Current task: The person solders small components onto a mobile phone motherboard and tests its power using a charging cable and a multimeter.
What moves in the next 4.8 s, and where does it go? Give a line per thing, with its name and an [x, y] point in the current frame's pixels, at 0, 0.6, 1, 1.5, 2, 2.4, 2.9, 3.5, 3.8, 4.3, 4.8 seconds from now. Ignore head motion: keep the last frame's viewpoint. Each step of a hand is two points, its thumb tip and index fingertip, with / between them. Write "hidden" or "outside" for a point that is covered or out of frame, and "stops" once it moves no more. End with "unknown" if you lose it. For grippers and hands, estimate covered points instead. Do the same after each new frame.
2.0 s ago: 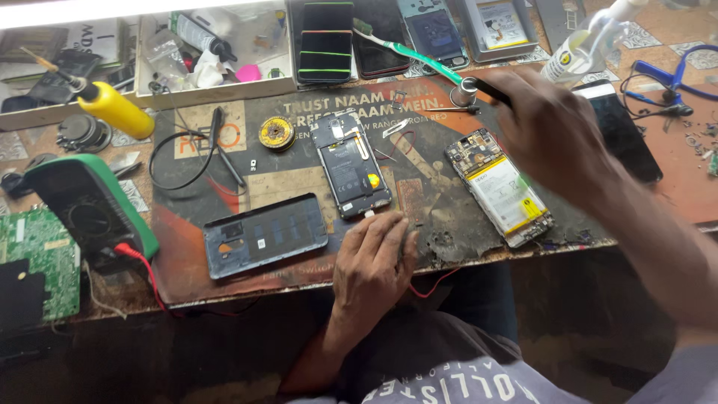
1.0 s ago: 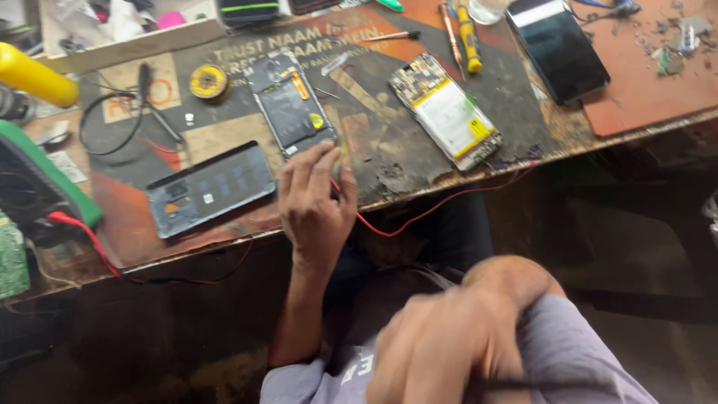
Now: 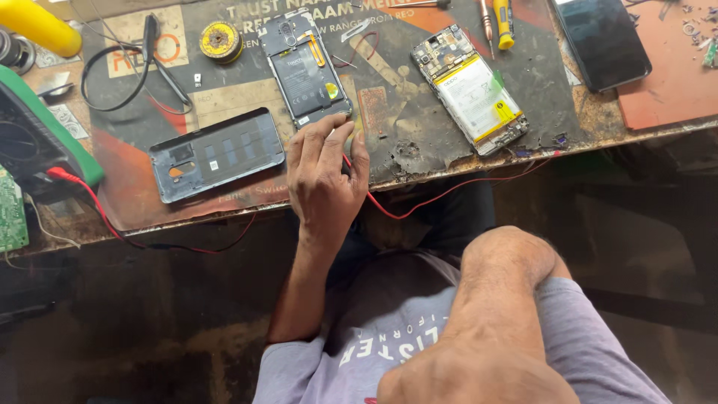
metal tweezers: hidden [571, 313] [514, 167] [494, 155] [555, 203] [470, 179] [415, 134] [427, 115] [431, 122] [441, 128] [435, 120]
left hand: [358, 135]/[349, 122] [348, 136]/[337, 120] [348, 133]/[338, 124] [339, 198]/[383, 213] [331, 185]/[373, 209] [358, 148]/[348, 143] [372, 142]/[367, 127] [377, 157]/[371, 143] [376, 153]/[370, 139] stops
right hand: outside/[497, 403] [514, 353]/[445, 350] [462, 162]/[440, 163] [454, 144]/[448, 147] [503, 188]/[481, 206] [478, 185]/[464, 158] [437, 136]/[424, 122] [409, 136]/[393, 118] [413, 142]/[394, 122] [419, 152]/[398, 135] [410, 147]/[390, 121]

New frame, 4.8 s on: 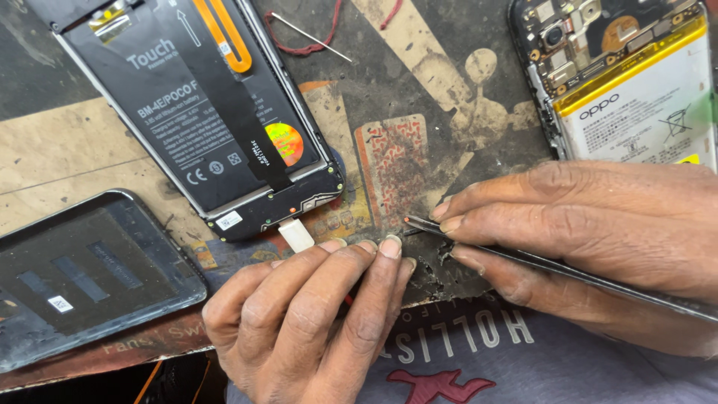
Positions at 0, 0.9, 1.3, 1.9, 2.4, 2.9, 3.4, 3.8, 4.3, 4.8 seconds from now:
metal tweezers: [567, 270] outside outside outside [518, 396] [524, 386] [523, 390] [526, 388] [529, 385] outside
small silver cylindrical lens: hidden outside [346, 274] [470, 28] stops
left hand: [404, 260]/[397, 253] outside [291, 246]/[283, 227] [319, 390]/[300, 398] [368, 382]/[350, 370] [383, 370]/[357, 355] [387, 372]/[362, 354] [388, 370]/[364, 353] [388, 370]/[364, 354] [384, 377]/[364, 362]
right hand: [480, 276]/[454, 216] [423, 387]/[413, 369] outside [423, 373]/[420, 359] [452, 322]/[449, 298] [458, 319]/[448, 295] [453, 325]/[446, 298] [454, 326]/[447, 297] [451, 327]/[446, 294] [492, 352]/[487, 316]

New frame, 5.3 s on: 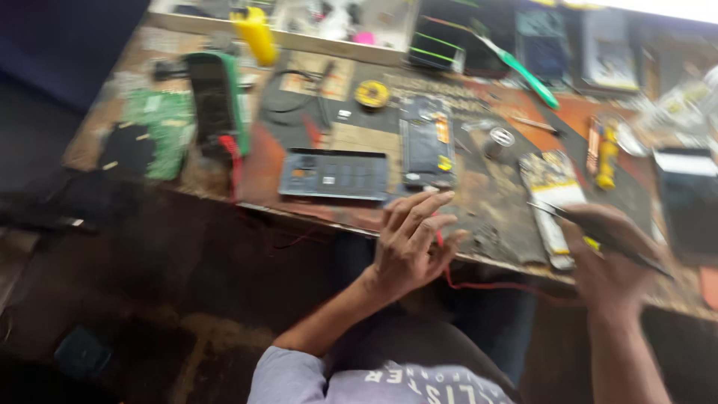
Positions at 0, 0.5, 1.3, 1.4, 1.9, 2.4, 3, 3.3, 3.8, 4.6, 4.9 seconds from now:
metal tweezers: [606, 239] [624, 234] [653, 227] [644, 221] [660, 218] [659, 256] [650, 242] stops
black glue tube: hidden [334, 26] [361, 1] [374, 10] [400, 257] [439, 318] [474, 373] [472, 394] [440, 327] [459, 323] [467, 344]
small black glue cap: hidden hidden hidden hidden hidden hidden hidden hidden [402, 299] [433, 304] [447, 307]
left hand: [460, 231]/[447, 214] [344, 62]/[341, 64] [365, 35]/[371, 26] [371, 44]/[388, 35] [355, 283]/[359, 269] [443, 363]/[447, 354] [463, 378]/[471, 371] [450, 369]/[465, 369] [425, 304]/[421, 296] [436, 295]/[435, 287] [444, 314]/[481, 299]
right hand: [568, 223]/[574, 215] [659, 256]/[631, 236] [652, 243]/[630, 234] [640, 238]/[625, 232] [653, 248]/[667, 229] [659, 270]/[671, 263] [696, 351]/[697, 331] outside/[446, 378] [444, 341]/[454, 313] [458, 340]/[477, 305] [487, 343]/[447, 329]

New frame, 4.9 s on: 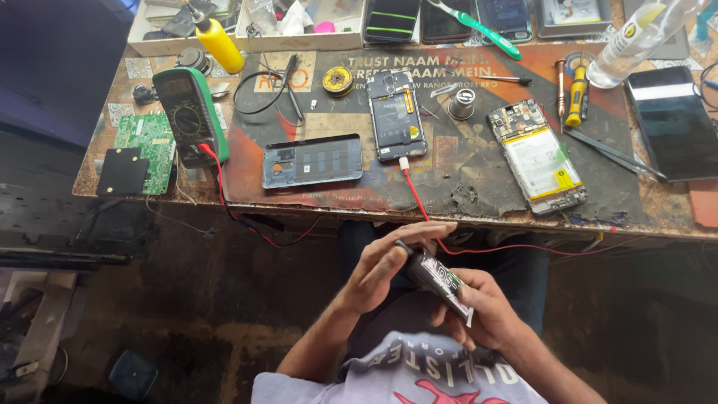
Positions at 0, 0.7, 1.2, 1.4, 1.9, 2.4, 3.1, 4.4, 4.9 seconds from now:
black glue tube: [439, 284] [430, 271] [431, 290] [433, 280] [437, 276] [447, 280] [475, 279] [538, 207] [544, 206]
small black glue cap: [402, 246] [385, 237] [388, 257] [385, 239] [390, 235] [389, 239] [344, 208] hidden [346, 128]
left hand: [394, 250]/[437, 236] [405, 242]/[406, 231] [397, 269]/[417, 254] [393, 246]/[408, 239] [401, 240]/[411, 234] [400, 244]/[409, 237] [354, 210]/[368, 203] [345, 125]/[332, 106] [447, 183]/[446, 167]
right hand: [465, 284]/[431, 281] [434, 290]/[443, 256] [459, 292]/[423, 282] [453, 295]/[427, 268] [443, 300]/[445, 263] [461, 300]/[442, 269] [501, 296]/[470, 267] [546, 225]/[551, 210] [553, 215]/[563, 198]

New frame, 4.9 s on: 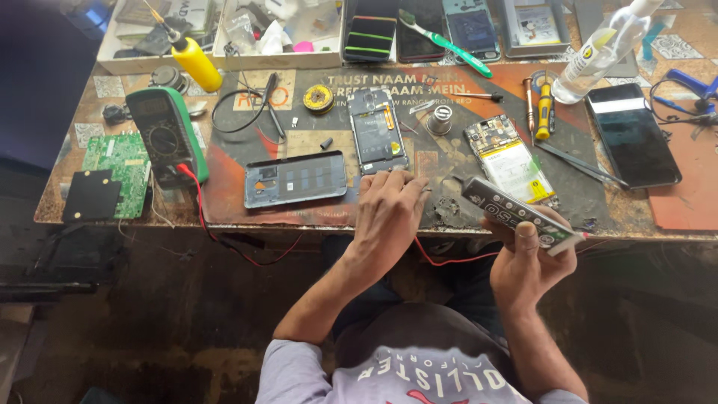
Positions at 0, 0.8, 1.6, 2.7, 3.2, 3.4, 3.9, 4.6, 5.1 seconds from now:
black glue tube: [518, 215] [520, 208] [514, 217] [500, 212] [495, 212] [492, 212] [517, 214] [625, 209] [635, 214]
left hand: [427, 196]/[425, 180] [423, 188]/[418, 183] [421, 200]/[421, 184] [413, 201]/[419, 184] [409, 202]/[417, 183] [408, 201]/[417, 183] [410, 201]/[417, 184] [417, 200]/[416, 188] [403, 210]/[385, 209]
right hand: [528, 223]/[535, 207] [515, 219]/[533, 201] [512, 219]/[531, 209] [508, 208]/[521, 205] [499, 208]/[515, 203] [496, 208]/[513, 201] [533, 211]/[543, 204] [658, 229]/[635, 209] [654, 235]/[631, 216]

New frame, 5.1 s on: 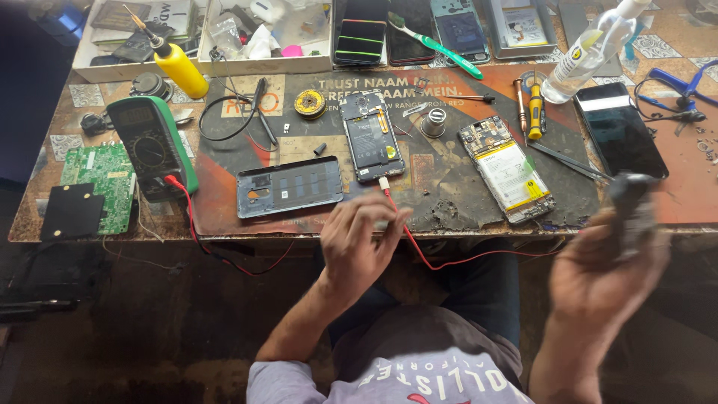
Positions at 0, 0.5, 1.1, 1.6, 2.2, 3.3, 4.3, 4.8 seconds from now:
black glue tube: [634, 213] [381, 303] [326, 283] [315, 286] [360, 283] [419, 291] stops
small black glue cap: [320, 148] [320, 148] [320, 149] hidden hidden [448, 249] stops
left hand: [409, 218]/[390, 217] [395, 326]/[403, 276] [345, 282]/[348, 261] [335, 285]/[338, 271] [381, 293]/[386, 276] [431, 300]/[429, 294] stops
right hand: [654, 233]/[629, 215] [407, 305]/[394, 276] [337, 151]/[327, 145] [313, 155]/[318, 151] [438, 216]/[427, 200] [451, 253]/[437, 247] stops

